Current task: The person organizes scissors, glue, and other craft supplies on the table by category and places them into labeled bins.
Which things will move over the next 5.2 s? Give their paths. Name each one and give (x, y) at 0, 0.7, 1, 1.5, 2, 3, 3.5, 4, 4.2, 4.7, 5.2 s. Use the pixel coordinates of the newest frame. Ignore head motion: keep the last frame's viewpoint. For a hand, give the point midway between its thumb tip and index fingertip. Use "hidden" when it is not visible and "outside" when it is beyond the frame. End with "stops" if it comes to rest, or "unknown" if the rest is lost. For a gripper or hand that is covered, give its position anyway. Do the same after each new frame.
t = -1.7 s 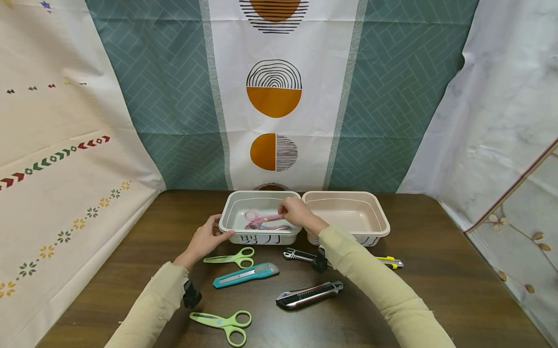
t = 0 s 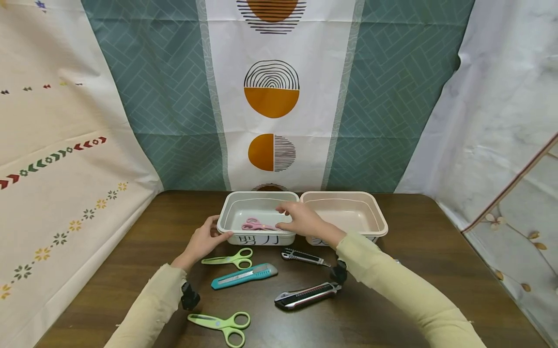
light green scissors with blade label: (222, 325) (222, 325) (222, 325) (222, 325) (222, 325) (226, 322) (234, 314) (245, 302) (250, 292) (257, 265) (262, 243)
right hand: (273, 219) (258, 257) (250, 277) (237, 311) (234, 328) (239, 333) (248, 323) (259, 307) (263, 299) (271, 272) (276, 247)

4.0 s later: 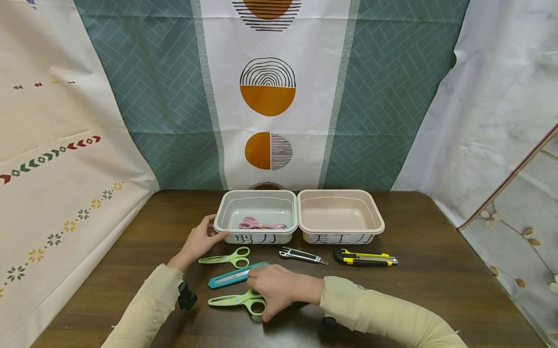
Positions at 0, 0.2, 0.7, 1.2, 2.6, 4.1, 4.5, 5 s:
light green scissors with blade label: (242, 301) (247, 291) (254, 264) (259, 242) (267, 209) (266, 216) stops
right hand: (256, 306) (260, 298) (268, 270) (272, 246) (275, 213) (270, 215) (270, 213) (269, 210)

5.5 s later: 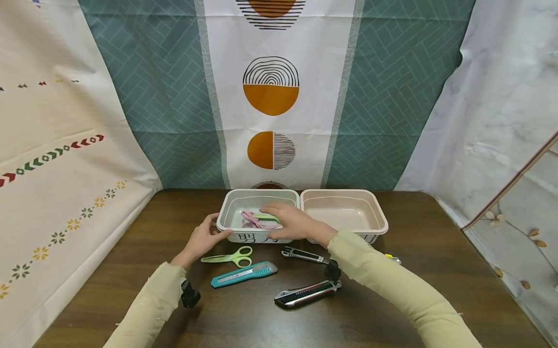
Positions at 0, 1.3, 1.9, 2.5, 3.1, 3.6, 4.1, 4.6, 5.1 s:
light green scissors: (230, 257) (230, 257) (231, 258) (231, 258) (234, 261) (237, 261) (244, 258) (257, 249) (266, 236)
right hand: (261, 224) (239, 258) (241, 258) (240, 258) (246, 263) (252, 260) (261, 259) (271, 247) (279, 234)

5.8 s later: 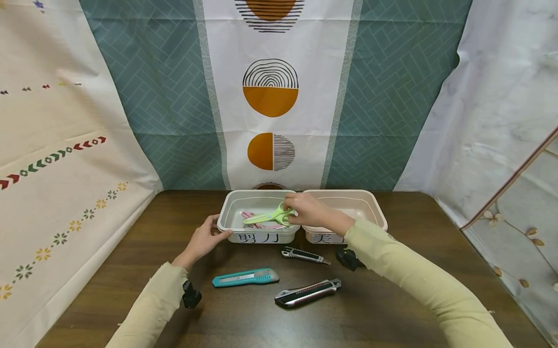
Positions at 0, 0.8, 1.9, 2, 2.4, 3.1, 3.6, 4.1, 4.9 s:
light green scissors: (271, 217) (275, 206) (269, 216) (269, 217) (268, 218) (266, 225) stops
right hand: (284, 214) (284, 205) (277, 214) (276, 215) (274, 216) (272, 213) (280, 219) (291, 237) (308, 270)

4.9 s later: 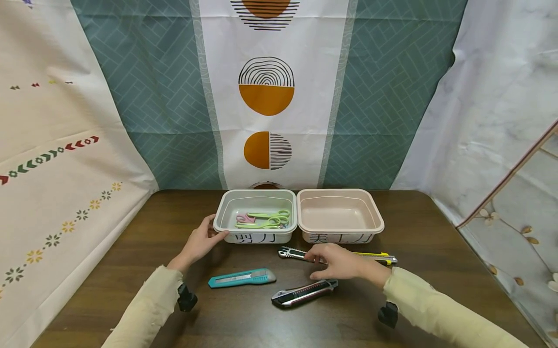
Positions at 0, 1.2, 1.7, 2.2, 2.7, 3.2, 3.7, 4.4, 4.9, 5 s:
large black and silver utility knife: (304, 294) (305, 293) (307, 288) (309, 272) (315, 255) (324, 231) (337, 212) (340, 211) (336, 216) (336, 217)
right hand: (305, 269) (314, 297) (315, 291) (315, 275) (324, 258) (332, 234) (346, 216) (348, 213) (343, 217) (343, 217)

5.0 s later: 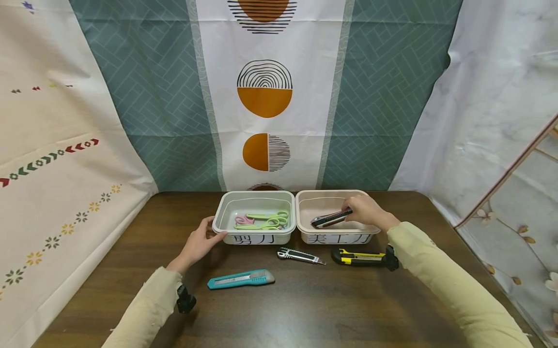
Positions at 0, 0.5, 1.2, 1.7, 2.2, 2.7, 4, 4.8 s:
right hand: (342, 218) (342, 220) (341, 217) (345, 210) (351, 222) (354, 246) (368, 261) (368, 260)

